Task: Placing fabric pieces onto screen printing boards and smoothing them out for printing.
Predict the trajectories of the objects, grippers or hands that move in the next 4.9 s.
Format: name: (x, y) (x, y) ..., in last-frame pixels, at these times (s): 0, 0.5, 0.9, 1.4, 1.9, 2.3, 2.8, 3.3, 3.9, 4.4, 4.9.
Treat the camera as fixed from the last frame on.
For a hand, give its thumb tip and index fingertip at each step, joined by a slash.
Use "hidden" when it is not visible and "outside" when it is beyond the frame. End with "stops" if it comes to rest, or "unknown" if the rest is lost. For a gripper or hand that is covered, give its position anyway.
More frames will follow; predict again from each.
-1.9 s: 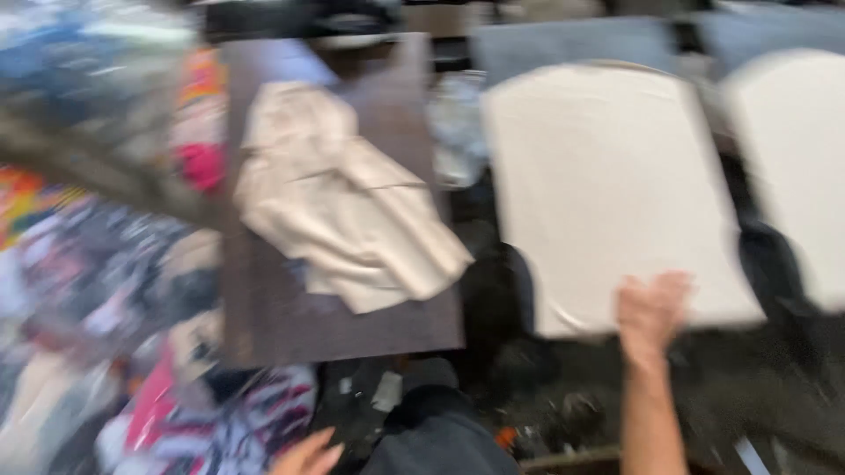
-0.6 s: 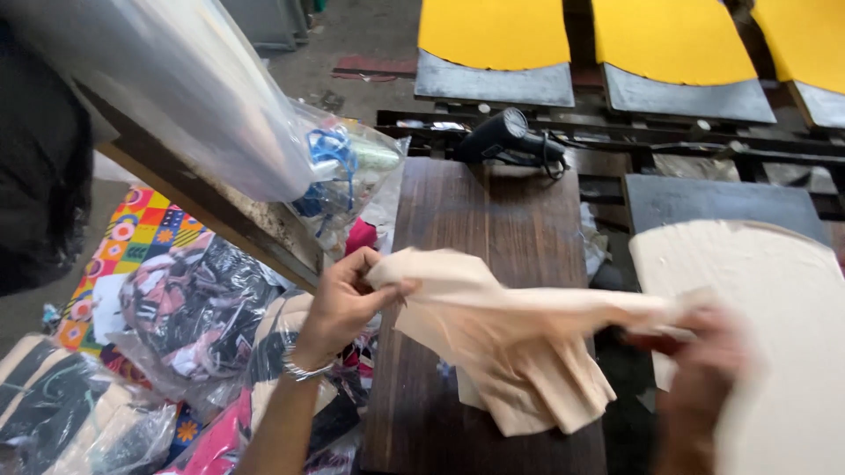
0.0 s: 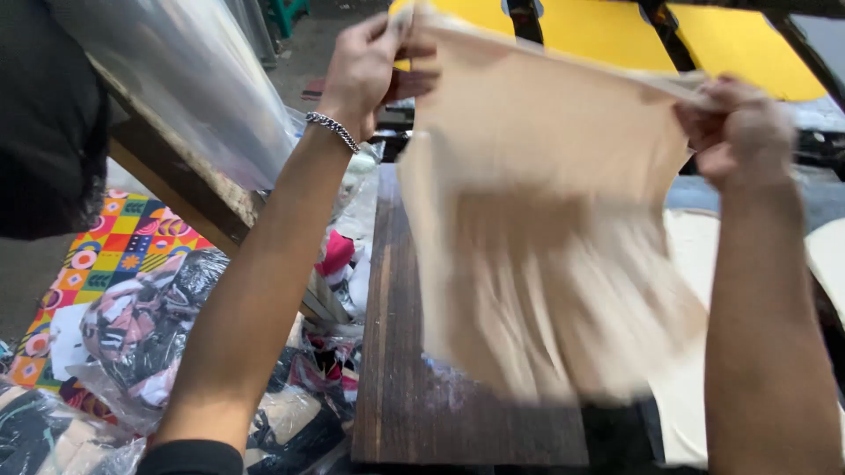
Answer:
beige fabric shirt panel: (548, 211) (469, 202) (467, 273) (470, 309) (467, 334) (469, 319) (475, 313) (474, 310) (473, 298) (472, 305) (470, 297)
left hand: (404, 21)/(423, 38) (356, 234)/(378, 251) (379, 368)/(377, 358) (372, 429)/(369, 412) outside (354, 381)/(354, 373) (400, 246)/(396, 247) (395, 229)/(392, 231) (381, 222)/(373, 224) (382, 224)/(375, 209) (376, 221)/(376, 202)
right hand: (705, 92)/(729, 94) (584, 267)/(569, 260) (551, 364)/(556, 354) (591, 437)/(596, 443) outside (605, 394)/(605, 394) (550, 251)/(548, 259) (561, 231)/(568, 236) (566, 206)/(568, 209) (553, 215)/(556, 218) (561, 214)/(561, 217)

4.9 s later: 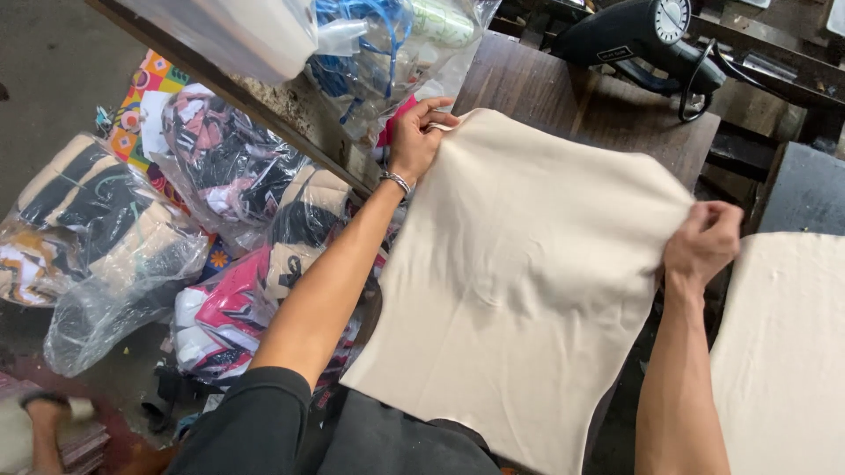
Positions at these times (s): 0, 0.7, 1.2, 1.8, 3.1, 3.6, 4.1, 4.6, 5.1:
beige fabric shirt panel: (522, 277) (508, 303) (517, 282) (523, 285) (487, 343) (482, 341) (486, 345) (482, 341) (487, 337)
left hand: (441, 130)/(449, 104) (440, 175)/(437, 183) (450, 124)/(446, 123) (370, 394)/(372, 371) (333, 443)/(341, 428) (330, 447)/(338, 433) (336, 447)/(341, 434) (326, 381)/(331, 355) (382, 294)/(373, 286)
right hand: (710, 208)/(708, 211) (707, 251)/(706, 261) (691, 210)/(700, 218) outside/(563, 472) outside outside outside outside (587, 409)/(595, 412)

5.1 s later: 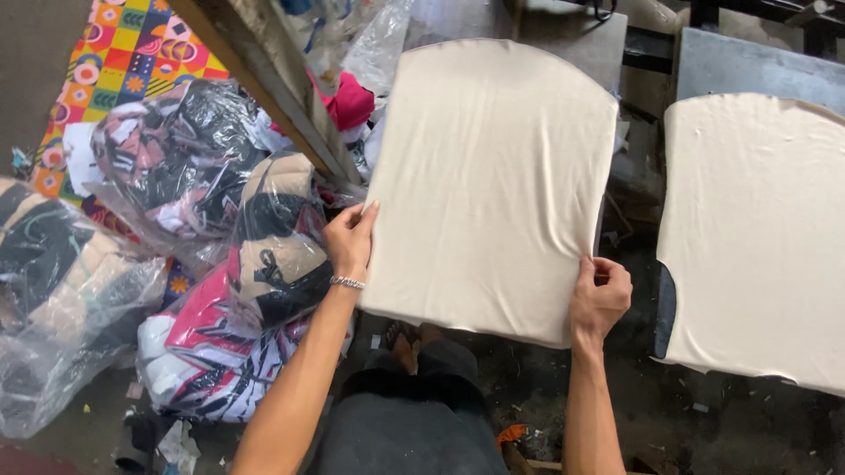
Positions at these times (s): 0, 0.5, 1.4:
beige fabric shirt panel: (488, 195) (508, 172) (509, 167)
left hand: (379, 204)/(368, 204) (374, 202)/(365, 207) (394, 99)/(392, 112)
right hand: (584, 259)/(592, 262) (603, 270)/(613, 270) (614, 155)/(607, 161)

